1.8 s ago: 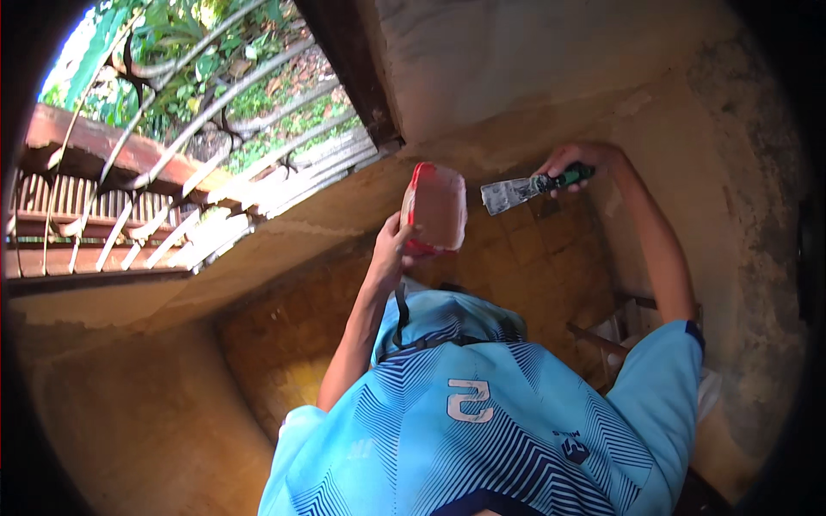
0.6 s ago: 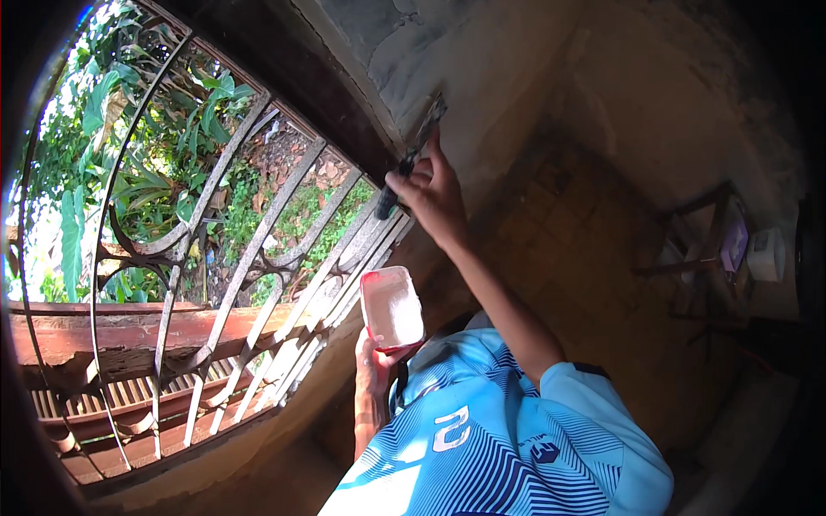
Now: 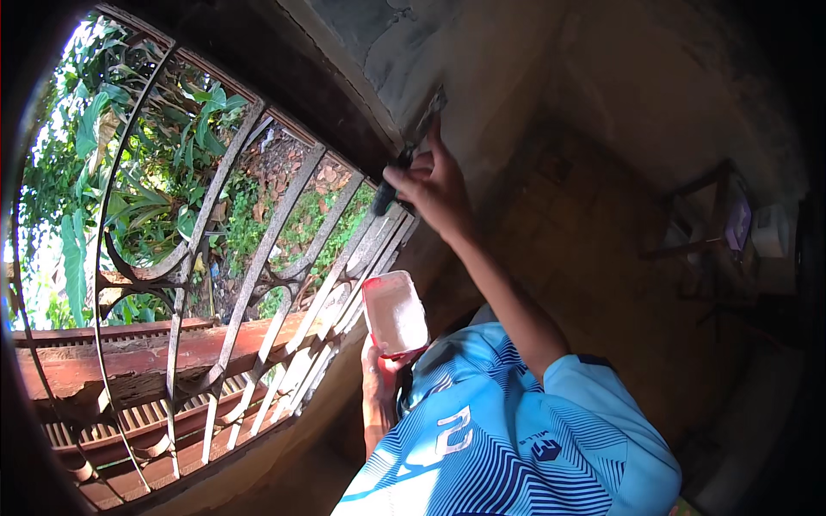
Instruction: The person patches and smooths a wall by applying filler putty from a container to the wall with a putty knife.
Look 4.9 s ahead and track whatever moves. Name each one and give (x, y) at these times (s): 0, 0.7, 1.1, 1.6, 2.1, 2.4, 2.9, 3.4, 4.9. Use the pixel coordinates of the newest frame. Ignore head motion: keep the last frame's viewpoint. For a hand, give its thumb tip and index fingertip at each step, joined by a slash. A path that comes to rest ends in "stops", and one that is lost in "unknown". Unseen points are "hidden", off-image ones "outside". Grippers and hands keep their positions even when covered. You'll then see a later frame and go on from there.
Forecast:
red plastic putty container: (395, 315) (397, 314) (397, 315) (397, 315) (395, 317) (394, 311) (392, 311) (396, 312) (416, 270)
putty knife with green and black handle: (409, 151) (392, 176) (389, 170) (375, 185) (365, 199) (412, 139) (419, 141) (375, 216) (437, 286)
left hand: (382, 347)/(387, 325) (382, 345)/(388, 324) (382, 348)/(387, 326) (385, 348)/(388, 324) (381, 346)/(386, 322) (381, 344)/(383, 320) (378, 343)/(382, 319) (380, 337)/(383, 316) (406, 317)/(399, 272)
right hand: (389, 175)/(438, 119) (375, 208)/(411, 143) (366, 197)/(403, 141) (354, 211)/(391, 152) (347, 229)/(383, 159) (389, 161)/(431, 112) (397, 164)/(438, 111) (367, 248)/(385, 175) (450, 280)/(434, 272)

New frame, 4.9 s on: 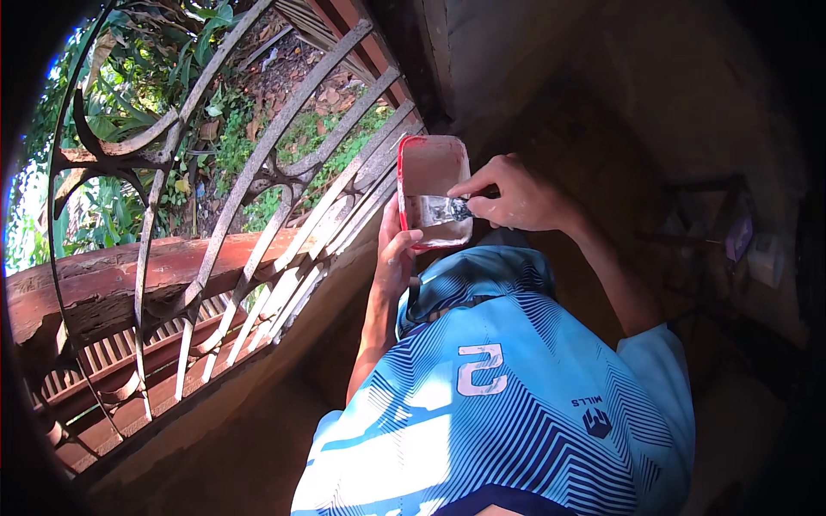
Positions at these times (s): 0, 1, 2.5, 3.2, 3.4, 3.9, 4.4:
red plastic putty container: (434, 190) (419, 189) (394, 213) (415, 196) (427, 184) (449, 183) (459, 204)
putty knife with green and black handle: (460, 208) (504, 94) outside (479, 147) (486, 191) (556, 173) (587, 167)
left hand: (418, 238)/(412, 190) (400, 232)/(407, 201) (374, 253)/(383, 227) (391, 235)/(402, 211) (404, 226)/(411, 194) (426, 224)/(429, 190) (440, 246)/(442, 214)
right hand: (476, 203)/(458, 193) (530, 112)/(511, 81) outside (501, 184)/(477, 136) (525, 209)/(482, 184) (583, 199)/(554, 156) (603, 175)/(576, 157)

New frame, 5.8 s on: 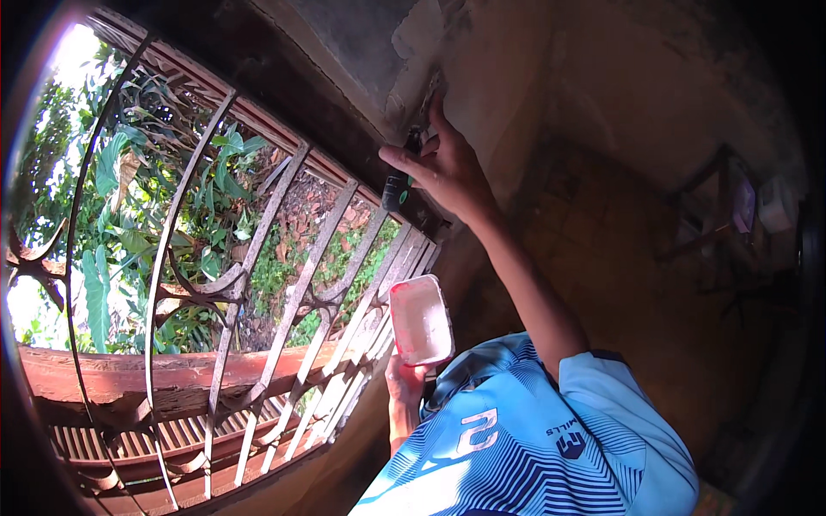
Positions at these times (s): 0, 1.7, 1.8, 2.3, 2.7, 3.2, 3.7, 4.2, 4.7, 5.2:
red plastic putty container: (421, 321) (418, 333) (418, 322) (419, 338) (417, 327) (417, 326) (417, 324) (412, 344) (450, 308) (538, 272)
putty knife with green and black handle: (413, 142) (371, 212) (403, 150) (351, 204) (372, 188) (418, 159) (431, 185) (381, 255) (575, 271) (645, 242)
left hand: (393, 351)/(408, 336) (397, 356)/(409, 340) (396, 355)/(410, 338) (396, 358)/(408, 340) (399, 358)/(409, 341) (396, 359)/(406, 340) (397, 358)/(407, 339) (393, 367)/(401, 355) (425, 339)/(437, 316) (519, 296)/(529, 281)
right hand: (386, 157)/(442, 97) (340, 247)/(400, 157) (371, 171)/(434, 100) (315, 243)/(385, 140) (335, 221)/(401, 134) (393, 180)/(446, 114) (401, 208)/(456, 142) (354, 288)/(403, 204) (571, 283)/(593, 261) (659, 251)/(646, 238)

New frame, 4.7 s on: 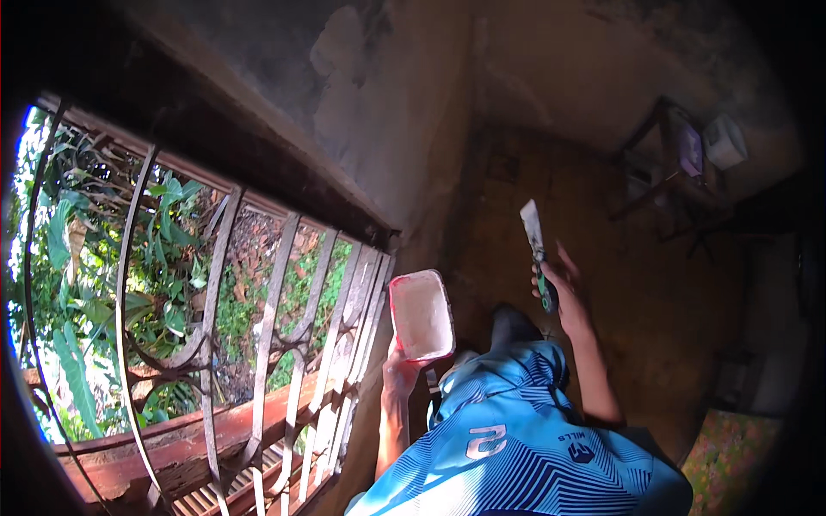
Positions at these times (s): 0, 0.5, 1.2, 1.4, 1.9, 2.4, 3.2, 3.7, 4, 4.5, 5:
red plastic putty container: (421, 316) (501, 263) (599, 154) (602, 130) (567, 93) (557, 79) (562, 69) (559, 67) (556, 60) (554, 60) (552, 54)
putty knife with green and black handle: (538, 255) (603, 213) (646, 131) (621, 104) (593, 80) (594, 72) (572, 35) (564, 42) (573, 51) (574, 31) (575, 34)
left hand: (403, 352)/(409, 327) (487, 291)/(493, 274) (601, 174)/(572, 153) (606, 149)/(575, 130) (573, 102)/(544, 102) (567, 85)/(538, 92) (571, 73)/(541, 80) (574, 75)/(539, 79) (569, 66)/(537, 71) (564, 63)/(535, 73) (558, 57)/(538, 66)
right hand: (536, 268)/(553, 242) (618, 219)/(603, 209) (665, 140)/(654, 125) (639, 118)/(627, 105) (611, 82)/(598, 79) (608, 67)/(596, 69) (586, 35)/(576, 34) (583, 43)/(572, 41) (584, 47)/(573, 46) (586, 25)/(571, 24) (590, 29)/(582, 29)

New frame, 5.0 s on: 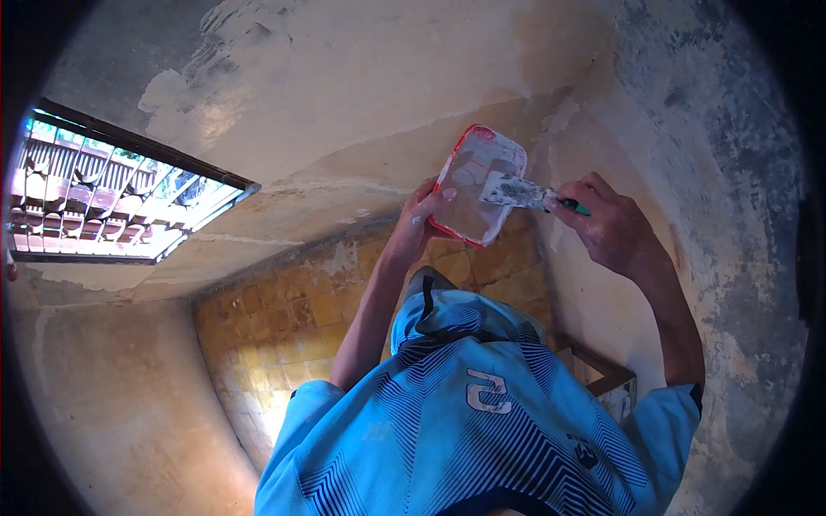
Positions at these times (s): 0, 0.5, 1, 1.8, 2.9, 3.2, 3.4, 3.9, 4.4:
red plastic putty container: (476, 184) (472, 182) (480, 186) (484, 191) (474, 189) (481, 203) (482, 213) (485, 238) (491, 258)
putty knife with green and black handle: (536, 197) (567, 199) (557, 174) (592, 175) (599, 164) (574, 137) (545, 129) (516, 184) (499, 221)
left hand: (448, 194)/(454, 179) (439, 185)/(454, 180) (448, 189)/(461, 182) (455, 201)/(463, 188) (435, 197)/(452, 187) (440, 201)/(457, 198) (438, 203)/(454, 200) (453, 224)/(464, 215) (461, 241)/(475, 234)
right hand: (577, 220)/(555, 205) (610, 225)/(585, 208) (593, 199)/(575, 170) (627, 204)/(608, 168) (641, 193)/(619, 152) (616, 137)/(599, 98) (586, 133)/(564, 82) (539, 188)/(516, 160) (508, 224)/(494, 206)

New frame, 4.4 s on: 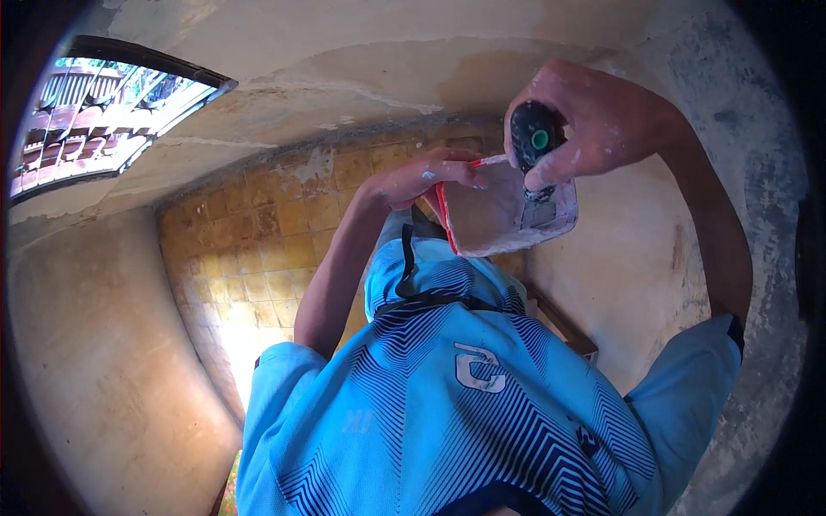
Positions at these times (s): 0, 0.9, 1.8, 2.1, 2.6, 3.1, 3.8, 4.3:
red plastic putty container: (503, 206) (494, 209) (493, 185) (501, 159) (606, 127) (643, 131) (678, 113) (644, 95)
putty knife with green and black handle: (538, 174) (517, 153) (525, 128) (577, 115) (644, 185) (649, 199) (708, 188) (713, 178)
left hand: (479, 181)/(487, 172) (474, 185)/(478, 185) (466, 170)/(471, 169) (468, 142)/(482, 145) (592, 100)/(588, 115) (635, 100)/(626, 116) (670, 79)/(656, 92) (628, 67)/(621, 78)
right hand: (549, 182)/(536, 154) (505, 130)/(500, 126) (527, 86)/(513, 89) (624, 113)/(610, 103) (652, 239)/(652, 220) (644, 230)/(642, 218) (712, 223)/(694, 188) (715, 196)/(698, 171)

